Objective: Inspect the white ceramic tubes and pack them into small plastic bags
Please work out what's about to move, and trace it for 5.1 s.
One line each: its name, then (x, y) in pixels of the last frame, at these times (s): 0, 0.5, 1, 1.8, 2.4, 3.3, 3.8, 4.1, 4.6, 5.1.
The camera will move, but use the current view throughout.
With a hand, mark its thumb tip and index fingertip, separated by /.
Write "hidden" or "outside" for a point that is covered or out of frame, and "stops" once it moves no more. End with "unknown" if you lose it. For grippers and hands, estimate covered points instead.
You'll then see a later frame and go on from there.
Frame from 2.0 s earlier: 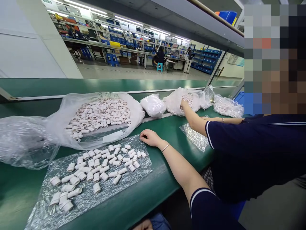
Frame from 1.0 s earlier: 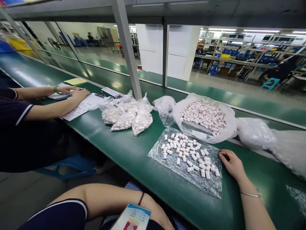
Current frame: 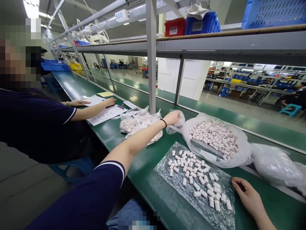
small clear plastic bag: (178, 119) (199, 147) (205, 156) (216, 158) (211, 159) (207, 161) (236, 154) (225, 159) (211, 155) (216, 162)
left hand: (183, 115)/(181, 114) (196, 138)/(192, 141) (185, 140)/(185, 147) (188, 149)/(185, 144) (182, 142)/(193, 151) (180, 137)/(178, 134) (183, 142)/(193, 149) (186, 147)/(191, 143) (185, 140)/(185, 142) (185, 140)/(187, 140)
right hand: (230, 181)/(229, 180) (217, 170)/(219, 162) (225, 166)/(229, 168) (267, 181)/(253, 167) (240, 170)/(244, 171) (280, 185)/(265, 184) (290, 186)/(282, 185) (276, 180)/(260, 173) (274, 181)/(257, 177) (245, 184)/(242, 178)

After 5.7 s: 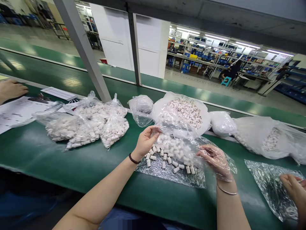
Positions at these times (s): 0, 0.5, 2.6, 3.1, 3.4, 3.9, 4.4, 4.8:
small clear plastic bag: (186, 141) (185, 131) (205, 156) (200, 147) (165, 156) (136, 224) (112, 189) (106, 185)
left hand: (160, 133)/(160, 129) (154, 130)/(154, 130) (183, 188)/(193, 171) (177, 158)/(183, 155) unknown
right hand: (199, 152)/(198, 148) (199, 145)/(200, 139) unknown

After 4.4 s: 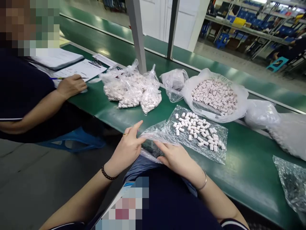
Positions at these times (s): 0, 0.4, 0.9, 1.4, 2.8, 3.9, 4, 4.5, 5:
small clear plastic bag: (155, 141) (153, 136) (148, 131) (156, 126) (157, 133) (161, 133) stops
white ceramic tube: hidden hidden (178, 131) (179, 131) (161, 124) hidden hidden hidden hidden
left hand: (139, 141)/(149, 140) (134, 135)/(149, 130) (131, 130)/(143, 123) (145, 134)/(151, 115) (150, 140)/(157, 120) (151, 138)/(157, 120) (151, 137)/(157, 120) stops
right hand: (160, 157)/(156, 139) (178, 151)/(173, 145) (179, 132)/(180, 132) (179, 132)/(179, 132) (169, 130)/(166, 121) (177, 122)/(176, 119) (182, 120)/(183, 118) (180, 121)/(180, 122) (175, 116)/(176, 111)

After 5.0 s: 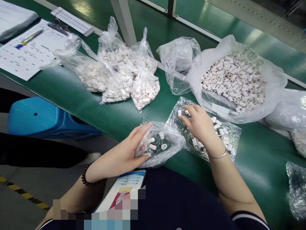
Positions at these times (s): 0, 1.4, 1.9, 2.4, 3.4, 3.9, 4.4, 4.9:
left hand: (147, 152)/(154, 125) (150, 152)/(155, 121) (153, 150)/(157, 120) (152, 151)/(155, 121) (154, 150)/(156, 120) (155, 151)/(158, 120) (155, 153)/(156, 120) (157, 154)/(158, 120)
right hand: (178, 119)/(180, 110) (188, 114)/(189, 109) (174, 136)/(167, 129) (198, 110)/(195, 108) (197, 122)/(194, 119) (190, 122)/(186, 121) (192, 131)/(190, 127) (196, 126)/(190, 124)

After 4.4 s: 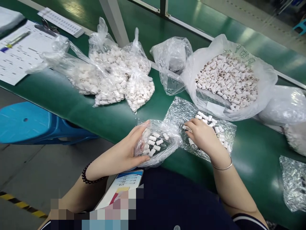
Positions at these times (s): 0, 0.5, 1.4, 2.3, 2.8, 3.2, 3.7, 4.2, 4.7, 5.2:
left hand: (151, 154)/(151, 121) (152, 155)/(152, 121) (153, 158)/(154, 122) (153, 156)/(155, 123) (152, 156)/(155, 124) (153, 155)/(155, 123) (155, 155)/(157, 123) stops
right hand: (188, 130)/(186, 126) (191, 125)/(186, 123) (173, 135)/(169, 129) (189, 123)/(182, 119) (206, 119)/(203, 117) (201, 121)/(196, 118) (200, 126)/(193, 124) (196, 128)/(191, 127) (195, 135)/(193, 132) (193, 140)/(189, 137)

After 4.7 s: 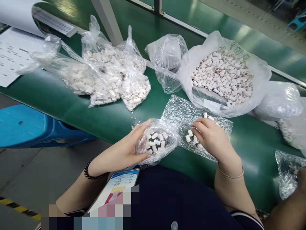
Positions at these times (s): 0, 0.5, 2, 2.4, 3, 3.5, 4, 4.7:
right hand: (191, 131)/(188, 129) (189, 137)/(185, 134) (173, 143)/(168, 136) (203, 121)/(198, 117) (180, 137)/(174, 131) (199, 127)/(193, 124) (176, 140)/(168, 130) (195, 133)/(192, 136)

